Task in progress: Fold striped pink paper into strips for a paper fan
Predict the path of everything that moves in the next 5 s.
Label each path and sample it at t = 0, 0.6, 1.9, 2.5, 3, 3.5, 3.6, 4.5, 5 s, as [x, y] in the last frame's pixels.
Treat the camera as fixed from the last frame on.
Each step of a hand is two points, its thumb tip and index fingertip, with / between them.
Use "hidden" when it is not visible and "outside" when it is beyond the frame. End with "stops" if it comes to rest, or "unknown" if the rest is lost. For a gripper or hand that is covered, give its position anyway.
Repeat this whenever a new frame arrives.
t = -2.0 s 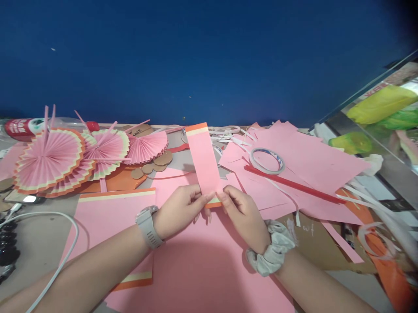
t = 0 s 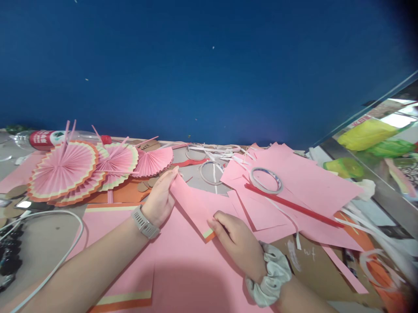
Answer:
left hand: [178, 169]/[178, 175] [206, 205]/[214, 199] [211, 201]/[214, 192] [205, 192]/[214, 195] [203, 190]/[210, 192] [212, 201]/[216, 202] [210, 197]/[214, 199] [180, 172]/[186, 177] [184, 175]/[189, 184]
right hand: [212, 218]/[225, 233] [226, 207]/[222, 230] [222, 215]/[221, 219] [220, 208]/[218, 216] [217, 210]/[217, 218] [216, 210]/[216, 221] [217, 210]/[219, 222] [211, 219]/[216, 229] [209, 226]/[216, 236]

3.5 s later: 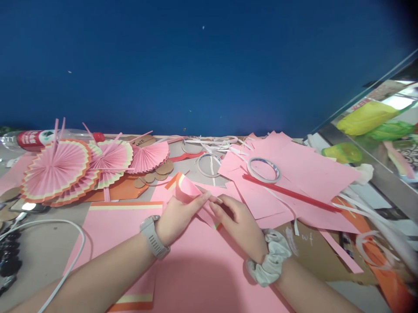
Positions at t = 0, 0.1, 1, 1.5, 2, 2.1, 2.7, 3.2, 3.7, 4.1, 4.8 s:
folded pink paper strip with orange and yellow ends: [197, 200] [198, 199] [191, 204] [190, 204] [217, 241] [217, 243] [210, 240] [215, 247] [216, 248] [215, 249] [211, 253]
left hand: [209, 193]/[213, 194] [206, 190]/[211, 191] [175, 166]/[181, 170] [178, 169]/[185, 177] [209, 199]/[219, 200] [210, 201]/[222, 203] [208, 193]/[219, 198] [211, 201]/[225, 204] [215, 207]/[230, 208] [214, 205]/[227, 207] [214, 203]/[224, 199]
right hand: [213, 202]/[214, 213] [214, 202]/[217, 213] [209, 211]/[214, 221] [207, 218]/[215, 227] [214, 224]/[219, 239] [217, 228]/[217, 241] [205, 221]/[222, 230] [215, 224]/[219, 243] [215, 230]/[210, 243] [213, 227]/[212, 243] [215, 207]/[208, 219]

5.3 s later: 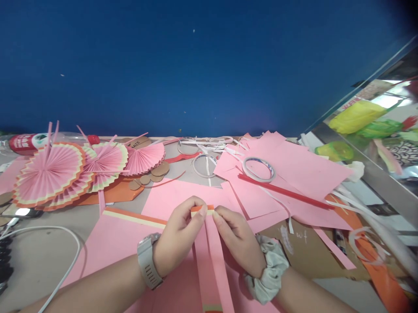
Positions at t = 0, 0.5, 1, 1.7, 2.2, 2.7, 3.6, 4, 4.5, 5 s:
folded pink paper strip with orange and yellow ends: [209, 259] [210, 259] [211, 260] [211, 258] [214, 257] [219, 259] [210, 250] [210, 244] [213, 244] [214, 243]
left hand: [204, 205]/[205, 217] [207, 209]/[208, 218] [208, 212]/[209, 221] [207, 209]/[208, 219] [208, 204]/[204, 219] [211, 209]/[203, 223] [207, 204]/[207, 216] [207, 202]/[206, 215] [211, 207]/[210, 223] [212, 208]/[210, 226]

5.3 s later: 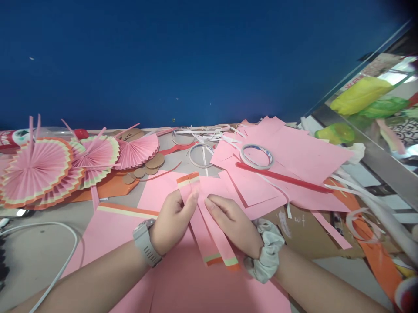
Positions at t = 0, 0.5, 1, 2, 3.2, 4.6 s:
folded pink paper strip with orange and yellow ends: [203, 220] [203, 223] [205, 223] [206, 215] [194, 194] [188, 192]
left hand: [200, 190]/[205, 206] [205, 194]/[216, 198] [206, 195]/[208, 211] [214, 203]/[210, 224] [199, 190]/[197, 209] [198, 188]/[204, 189]

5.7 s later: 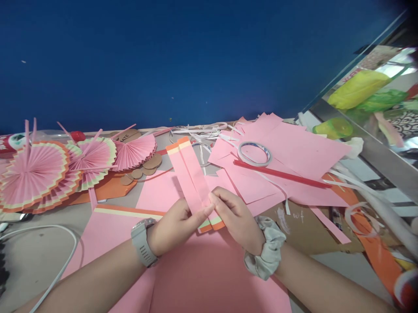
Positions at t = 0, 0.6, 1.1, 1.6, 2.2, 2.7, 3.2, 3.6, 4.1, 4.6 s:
folded pink paper strip with orange and yellow ends: [195, 184] [199, 175] [205, 175] [188, 169] [206, 170] [237, 181] [255, 202] [221, 186] [206, 177] [199, 168]
left hand: [215, 206]/[212, 220] [216, 210]/[214, 236] [217, 210]/[211, 240] [206, 198]/[206, 226] [210, 205]/[201, 228] [215, 215]/[209, 229] [208, 201]/[205, 220] [192, 187]/[186, 205] [171, 173]/[175, 186] [185, 191]/[204, 180]
right hand: [211, 193]/[219, 211] [213, 191]/[221, 209] [215, 188]/[224, 206] [209, 198]/[211, 216] [208, 196]/[207, 213] [207, 198]/[206, 208] [212, 196]/[203, 202] [230, 175]/[225, 177] [239, 167]/[239, 187] [227, 191]/[212, 182]

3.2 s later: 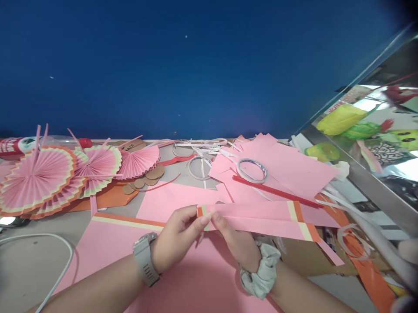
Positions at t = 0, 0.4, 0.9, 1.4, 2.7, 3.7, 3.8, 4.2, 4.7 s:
folded pink paper strip with orange and yellow ends: [253, 218] [222, 201] [208, 191] [201, 182] [205, 220] [212, 240] [204, 236] [206, 220] [209, 210]
left hand: [209, 215]/[205, 234] [195, 200]/[188, 218] [176, 186]/[178, 198] [189, 205]/[206, 194] [215, 218]/[226, 227] [212, 227]/[221, 236] [212, 222]/[221, 231] [204, 207]/[205, 210] [201, 205]/[189, 213]
right hand: [213, 210]/[204, 215] [230, 190]/[225, 192] [239, 183]/[239, 203] [227, 206]/[213, 197] [215, 204]/[215, 212] [217, 211]/[211, 223] [221, 209]/[206, 205] [216, 202]/[220, 216] [225, 201]/[227, 215]

